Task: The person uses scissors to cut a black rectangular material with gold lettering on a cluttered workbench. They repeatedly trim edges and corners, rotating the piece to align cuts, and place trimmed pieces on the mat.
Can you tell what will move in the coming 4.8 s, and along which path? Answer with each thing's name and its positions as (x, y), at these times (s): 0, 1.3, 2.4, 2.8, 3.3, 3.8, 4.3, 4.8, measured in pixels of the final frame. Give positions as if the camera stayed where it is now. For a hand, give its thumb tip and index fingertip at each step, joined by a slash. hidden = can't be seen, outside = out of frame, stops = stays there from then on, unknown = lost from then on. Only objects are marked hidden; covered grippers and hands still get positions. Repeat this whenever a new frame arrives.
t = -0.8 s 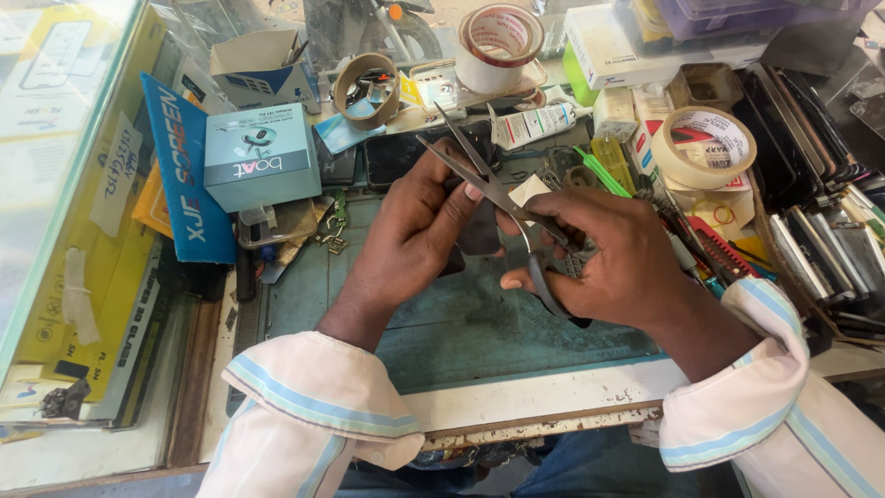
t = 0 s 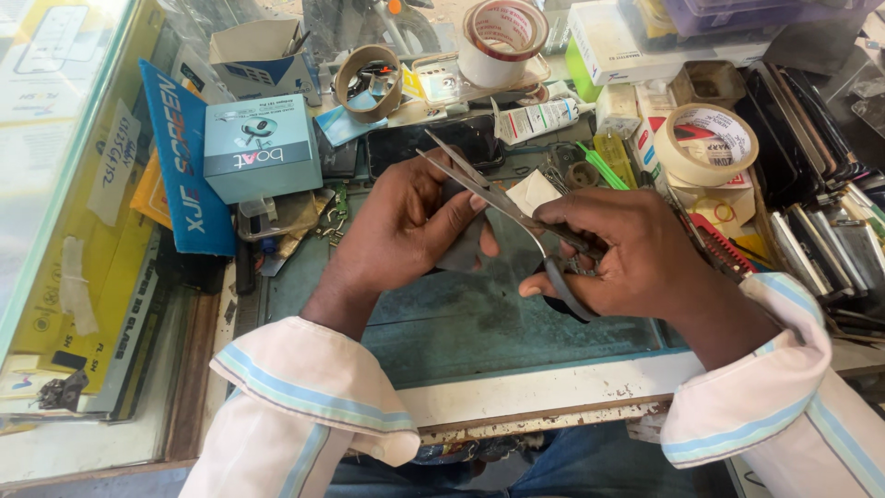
metal scissors with dark handles: (507, 206) (518, 220) (584, 157) (591, 159) (583, 163) (578, 165) (561, 167) (557, 163)
black rectangular piece with gold lettering: (463, 241) (463, 251) (439, 245) (433, 233) (415, 246) stops
black rectangular piece with gold lettering: (564, 303) (564, 303) (564, 303) (564, 303) (564, 303) (586, 304) (570, 308) (558, 311)
left hand: (482, 201)/(488, 197) (486, 213)/(488, 218) (447, 257)/(433, 220) (463, 259)/(450, 221) (561, 322)/(584, 297) (573, 347)/(578, 310) (566, 344)/(556, 305) (564, 339)/(547, 289)
right hand: (527, 296)/(542, 222) (550, 300)/(554, 229) (558, 202)/(588, 159) (564, 196)/(592, 157) (557, 201)/(588, 156) (554, 207)/(582, 160) (545, 214)/(570, 168) (542, 213)/(563, 167)

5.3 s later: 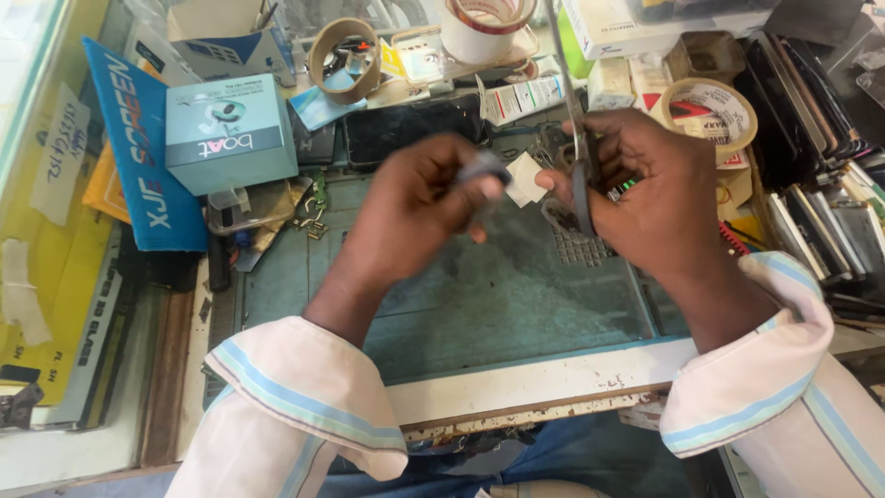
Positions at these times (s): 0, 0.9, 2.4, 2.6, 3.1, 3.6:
metal scissors with dark handles: (579, 141) (535, 156) (506, 156) (520, 167) (505, 163) (504, 168)
black rectangular piece with gold lettering: (481, 172) (428, 169) (470, 197) (466, 180) (464, 197) (465, 198)
left hand: (500, 186)/(496, 183) (474, 165)/(455, 161) (475, 153)/(479, 143) (462, 144)/(471, 131) (474, 152)/(482, 134) (479, 160)/(486, 141)
right hand: (545, 178)/(569, 130) (521, 214)/(542, 156) (511, 237)/(528, 175) (508, 253)/(530, 176) (504, 247)/(523, 175) (507, 257)/(518, 178)

